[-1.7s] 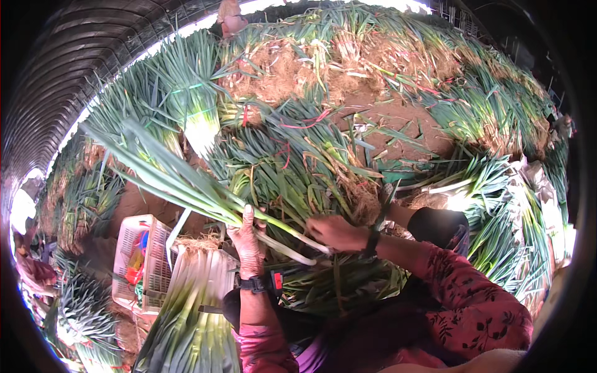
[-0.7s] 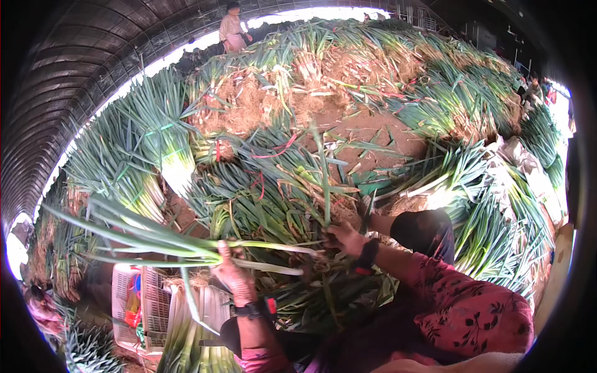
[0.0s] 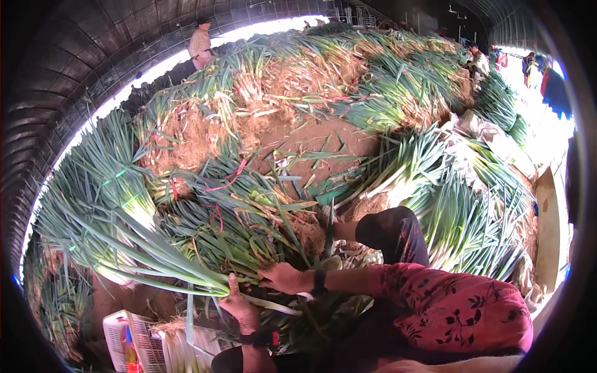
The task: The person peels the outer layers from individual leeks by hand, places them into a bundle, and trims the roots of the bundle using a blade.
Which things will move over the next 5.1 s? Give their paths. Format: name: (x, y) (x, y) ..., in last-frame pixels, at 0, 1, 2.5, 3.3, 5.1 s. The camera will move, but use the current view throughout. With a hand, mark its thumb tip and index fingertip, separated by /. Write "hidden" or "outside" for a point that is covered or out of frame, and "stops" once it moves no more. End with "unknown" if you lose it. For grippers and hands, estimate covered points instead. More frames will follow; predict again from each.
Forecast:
bunch of green leeks: (191, 272) (187, 282) (220, 274) (204, 277) (196, 294)
left hand: (230, 275)/(229, 278) (222, 285)/(221, 283) (258, 283)/(252, 280) (244, 282)/(239, 282) (238, 297)/(241, 294)
right hand: (261, 287)/(263, 276) (319, 98)/(319, 77) (278, 297)/(276, 288) (286, 298)/(288, 291) (279, 112)/(277, 96)

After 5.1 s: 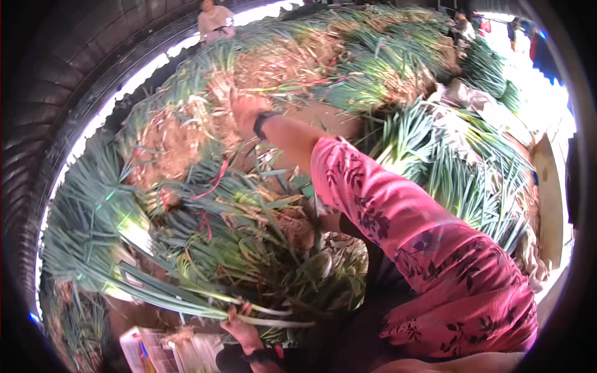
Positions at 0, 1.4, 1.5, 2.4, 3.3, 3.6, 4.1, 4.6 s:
bunch of green leeks: (191, 306) (220, 279) (220, 289) (211, 287) (153, 300) (175, 290) (180, 293) (192, 270)
left hand: (230, 305)/(234, 300) (264, 280)/(265, 276) (270, 281)/(269, 278) (259, 291)/(253, 283) (178, 281)/(173, 277) (214, 280)/(213, 281) (216, 277)/(228, 280) (238, 272)/(232, 264)
right hand: (245, 112)/(242, 95) (290, 285)/(284, 273) (291, 286)/(285, 275) (283, 297)/(281, 307) (260, 269)/(253, 258) (264, 292)/(264, 280) (275, 281)/(268, 272) (281, 273)/(280, 263)

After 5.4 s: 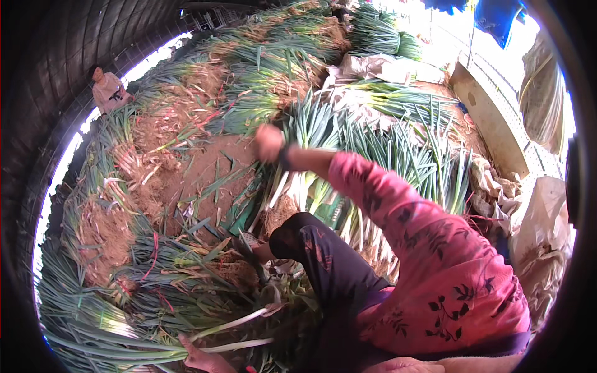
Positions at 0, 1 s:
bunch of green leeks: (159, 352) (156, 339)
left hand: (196, 344)/(181, 338) (168, 319)/(173, 320)
right hand: (259, 146)/(259, 137) (209, 311)/(198, 302)

